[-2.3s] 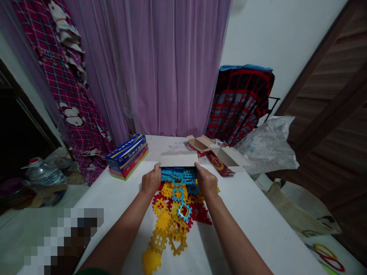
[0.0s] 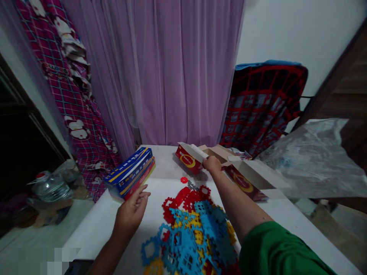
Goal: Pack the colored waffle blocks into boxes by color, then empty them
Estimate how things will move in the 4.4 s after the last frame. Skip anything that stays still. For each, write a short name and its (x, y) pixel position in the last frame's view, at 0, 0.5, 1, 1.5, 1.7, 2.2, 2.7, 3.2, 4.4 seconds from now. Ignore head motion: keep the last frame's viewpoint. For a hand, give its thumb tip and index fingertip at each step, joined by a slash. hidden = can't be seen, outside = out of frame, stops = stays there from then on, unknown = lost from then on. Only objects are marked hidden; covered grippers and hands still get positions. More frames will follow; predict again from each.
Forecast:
blue battery box: (128, 169) (130, 169) (164, 172) (272, 222) (300, 242) (290, 244) (290, 245) (294, 244) (293, 241)
left hand: (146, 195)/(146, 187) (129, 179)/(114, 165) (152, 186)/(143, 162) (251, 230)/(251, 195) (272, 246)/(281, 218) (259, 240)/(258, 221) (257, 232)/(252, 221) (258, 223)/(253, 219) (251, 228)/(250, 219)
right hand: (204, 160)/(205, 162) (212, 171)/(210, 172) (222, 178)/(218, 172) (322, 235)/(305, 212) (354, 269)/(332, 235) outside/(323, 242) outside/(327, 245) outside/(349, 261) (366, 273)/(353, 262)

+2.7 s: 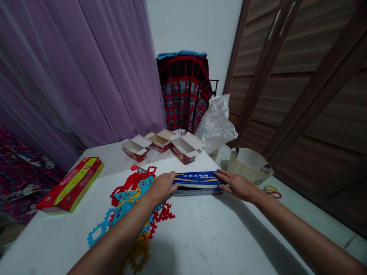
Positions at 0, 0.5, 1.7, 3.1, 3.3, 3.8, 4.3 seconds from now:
blue battery box: (196, 183) (197, 181) (198, 180) (198, 180) (198, 181) (197, 181) (190, 172)
left hand: (177, 184)/(176, 179) (175, 178)/(175, 177) (174, 183)/(175, 178) (179, 188)/(179, 175) (178, 189)/(178, 176) (172, 176)/(171, 182) (168, 173)/(168, 175)
right hand: (220, 184)/(213, 174) (222, 182)/(221, 178) (222, 180)/(223, 177) (221, 179)/(223, 181) (223, 175)/(226, 180) (219, 173)/(221, 176) (212, 168)/(211, 168)

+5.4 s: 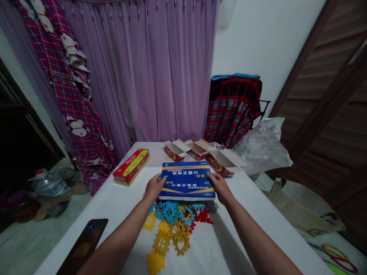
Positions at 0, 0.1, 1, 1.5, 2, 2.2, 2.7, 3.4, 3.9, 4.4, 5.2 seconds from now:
blue battery box: (186, 180) (187, 182) (184, 177) (186, 176) (197, 160) (204, 142) (201, 142) (205, 141) stops
cardboard strip with white label: hidden hidden hidden hidden (184, 177) (184, 177) (184, 177) (198, 167) (201, 167) (198, 165) (322, 164)
plain brown cardboard strip: hidden hidden hidden hidden (175, 184) (175, 184) (182, 180) (185, 175) (183, 177) (200, 181) (290, 165)
left hand: (167, 178)/(166, 173) (165, 178)/(165, 172) (158, 180)/(158, 173) (148, 175)/(149, 173) (152, 181)/(154, 180) (157, 183)/(157, 179) (183, 192)/(185, 170) (184, 188)/(187, 178) (181, 188)/(187, 179) (194, 191)/(196, 187) (175, 184)/(175, 179)
right hand: (207, 174)/(208, 177) (205, 175)/(207, 174) (204, 179)/(202, 166) (204, 165)/(205, 159) (215, 154)/(213, 151) (217, 146)/(213, 147) (211, 141)/(205, 146) (207, 173)/(204, 168) (203, 182)/(203, 174) (208, 180)/(203, 179) (291, 189)/(294, 187)

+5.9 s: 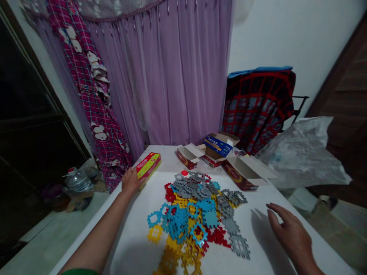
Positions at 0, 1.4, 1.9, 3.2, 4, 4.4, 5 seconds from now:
red and lime-green box: (146, 168) (146, 196) (148, 196) (141, 197) (145, 203) (153, 190) (180, 174)
left hand: (144, 177)/(136, 169) (133, 217)/(134, 203) (133, 216)/(134, 203) (115, 203)/(112, 194) (122, 215)/(118, 227) unknown

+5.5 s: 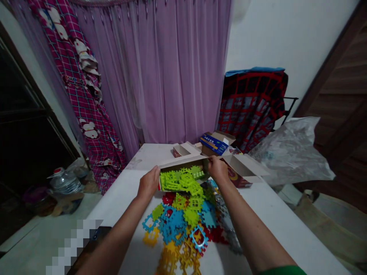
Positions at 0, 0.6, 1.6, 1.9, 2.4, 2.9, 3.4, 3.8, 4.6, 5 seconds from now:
red and lime-green box: (183, 173) (186, 169) (179, 177) (166, 178) (152, 166) (152, 156) stops
pile of colored waffle blocks: (186, 225) (186, 225) (186, 225) (186, 225) (186, 225) (186, 225) (187, 216) (187, 216) (185, 217) (182, 217)
left hand: (158, 171)/(158, 168) (160, 171)/(160, 167) (160, 164)/(155, 173) (146, 167)/(144, 170) (132, 165)/(133, 165) (148, 162)/(150, 163) (178, 225)/(175, 199) (168, 238)/(162, 206) (177, 209)/(174, 191) (175, 247)/(170, 221)
right hand: (212, 163)/(210, 160) (216, 165)/(214, 161) (205, 157)/(206, 154) (192, 160)/(191, 160) (174, 150)/(174, 149) (216, 174)/(212, 174) (194, 219)/(196, 197) (185, 234)/(181, 202) (185, 185)/(193, 175) (182, 210)/(181, 194)

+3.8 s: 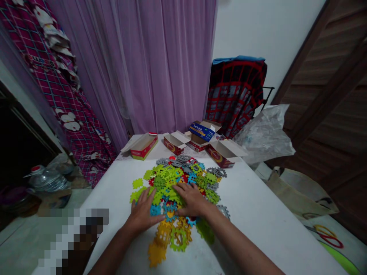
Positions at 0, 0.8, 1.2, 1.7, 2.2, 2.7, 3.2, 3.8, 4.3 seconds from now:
pile of colored waffle blocks: (179, 195) (177, 198) (175, 198) (178, 195) (180, 188) (177, 186) (179, 185) (181, 188) (180, 195)
left hand: (162, 214)/(156, 189) (170, 190)/(166, 176) (169, 221)/(163, 202) (174, 246)/(174, 209) (170, 249)/(169, 214) (178, 221)/(172, 197) (161, 177)/(156, 168) (173, 165)/(169, 159) (166, 181)/(164, 173)
right hand: (177, 209)/(173, 184) (176, 169)/(183, 160) (174, 191)/(173, 178) (201, 214)/(201, 193) (199, 221)/(193, 203) (186, 201)/(185, 187) (187, 178)/(191, 167) (185, 155)/(185, 157) (185, 176)/(183, 167)

